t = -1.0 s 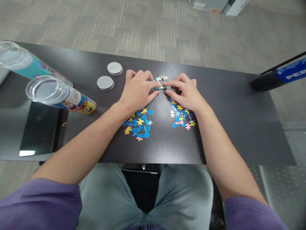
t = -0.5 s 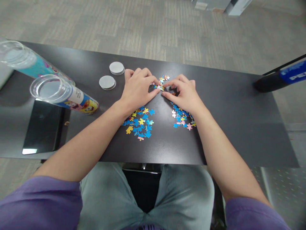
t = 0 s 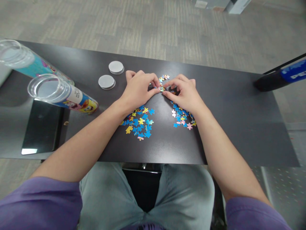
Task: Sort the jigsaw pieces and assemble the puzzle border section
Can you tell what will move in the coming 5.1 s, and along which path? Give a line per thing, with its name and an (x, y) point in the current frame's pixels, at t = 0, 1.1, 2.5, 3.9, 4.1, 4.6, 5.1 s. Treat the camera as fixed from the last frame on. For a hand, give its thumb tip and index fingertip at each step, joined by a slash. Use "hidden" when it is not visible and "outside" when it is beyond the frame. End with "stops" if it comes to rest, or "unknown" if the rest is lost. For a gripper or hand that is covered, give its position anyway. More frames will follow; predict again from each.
green and yellow jigsaw piece: (162, 89) (154, 104) (150, 109) (150, 109) (150, 109) (150, 109) hidden
pale pink jigsaw piece: hidden hidden (155, 82) (157, 85) (161, 88) (158, 97) (155, 110)
left hand: (158, 89)/(158, 88) (154, 81)/(155, 77) (151, 82)/(152, 79) (154, 87)/(153, 86) (157, 89)/(156, 89) (153, 85)/(151, 82) (151, 85)/(150, 81)
right hand: (161, 93)/(162, 90) (156, 101)/(158, 101) (159, 96)/(163, 97) (161, 92)/(163, 92) (160, 90)/(163, 91) (159, 97)/(162, 96) (154, 107)/(153, 108)

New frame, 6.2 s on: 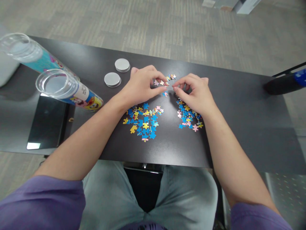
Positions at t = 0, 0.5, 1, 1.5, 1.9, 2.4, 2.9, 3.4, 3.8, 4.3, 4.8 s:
blue jigsaw piece with pink marks: (164, 95) (176, 101) (177, 101) hidden hidden hidden hidden hidden hidden hidden hidden
pink patterned jigsaw piece: (156, 82) (157, 82) (158, 84) (165, 96) (171, 99) (176, 101) (176, 101) (176, 101) hidden hidden hidden
yellow jigsaw piece: (162, 83) (162, 83) (162, 83) (162, 82) (158, 83) (161, 86) (165, 87) (158, 103) (155, 110) stops
red-edged jigsaw piece: hidden (167, 84) (167, 84) (167, 84) (167, 84) (167, 84) (167, 84) (167, 85) (164, 92) stops
left hand: (163, 90)/(166, 84) (156, 85)/(157, 83) (155, 84)/(156, 83) (159, 86)/(164, 82) (159, 86)/(161, 82) (158, 88)/(160, 87) (161, 88)/(162, 87) (159, 101)/(159, 88) (158, 90)/(159, 85) (157, 86)/(160, 85) (162, 95)/(161, 87)
right hand: (173, 88)/(170, 89) (179, 92)/(171, 98) (179, 92)/(171, 92) (173, 97)/(163, 98) (177, 95)/(168, 96) (180, 91)/(172, 92) (175, 90)/(168, 89) (173, 91)/(165, 86) (169, 96)/(162, 93) stops

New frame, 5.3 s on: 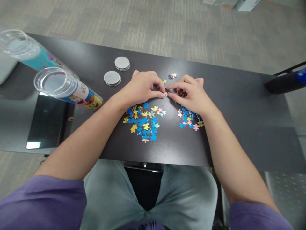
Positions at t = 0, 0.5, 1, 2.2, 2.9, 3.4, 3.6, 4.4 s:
red-edged jigsaw piece: (163, 92) (163, 92) (163, 91) (150, 106) stops
white, pink and blue jigsaw piece: (165, 94) (166, 94) (166, 93) (178, 94) hidden hidden hidden hidden
blue and orange jigsaw piece: (170, 77) (170, 77) (170, 77) (170, 77) (169, 78) (164, 87) (163, 87) hidden
white and pink jigsaw piece: (174, 75) (174, 75) (174, 75) (174, 75) (173, 75) (174, 75) (173, 75) (168, 84)
left hand: (163, 95)/(163, 93) (163, 96)/(161, 92) (164, 96)/(162, 91) (159, 90)/(165, 84) (167, 91)/(167, 87) (160, 86)/(163, 81) (159, 83)/(165, 86) (159, 74)/(162, 76)
right hand: (167, 94)/(164, 90) (166, 94)/(168, 93) (166, 93)/(168, 93) (177, 87)/(175, 86) (173, 86)/(166, 78) (171, 87)/(166, 82) (174, 85)/(169, 77) (171, 89)/(164, 85)

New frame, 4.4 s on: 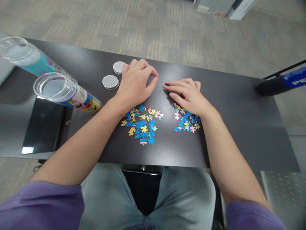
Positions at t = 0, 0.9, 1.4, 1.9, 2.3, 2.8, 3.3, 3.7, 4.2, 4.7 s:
pile of mostly blue and yellow jigsaw pieces: (142, 123) (142, 123) (142, 123) (142, 123) (142, 123) (142, 123) (142, 123) (156, 117) (152, 119) (153, 116)
pile of blue, pink and yellow jigsaw pieces: (186, 119) (183, 123) (204, 124) (208, 118) (210, 113) stops
left hand: (156, 78)/(159, 80) (155, 95)/(162, 100) (138, 135)/(140, 107) (142, 130)/(138, 112) (143, 130)/(136, 106) (143, 131)/(131, 103) (149, 132)/(129, 99) (164, 125)/(158, 99) (163, 130)/(164, 107) (166, 118)/(147, 92)
right hand: (168, 92)/(161, 88) (168, 115)/(162, 97) (153, 119)/(150, 101) unknown

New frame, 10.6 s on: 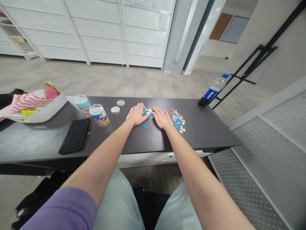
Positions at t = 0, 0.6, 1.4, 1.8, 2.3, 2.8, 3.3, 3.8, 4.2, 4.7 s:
left hand: (149, 115)/(147, 108) (148, 112)/(146, 107) (146, 108)/(144, 105) (148, 128)/(150, 107) (147, 116)/(150, 109) (138, 106)/(140, 105) (141, 106)/(142, 106) (142, 108)/(145, 105) (143, 109)/(145, 108) (142, 108)/(144, 105)
right hand: (153, 112)/(151, 108) (150, 116)/(150, 109) (152, 115)/(149, 111) (152, 114)/(150, 109) (154, 107)/(151, 105) (151, 108)/(149, 109) (149, 110)/(148, 110) (149, 111)/(149, 110) (147, 111)/(149, 109) (148, 109)/(148, 108)

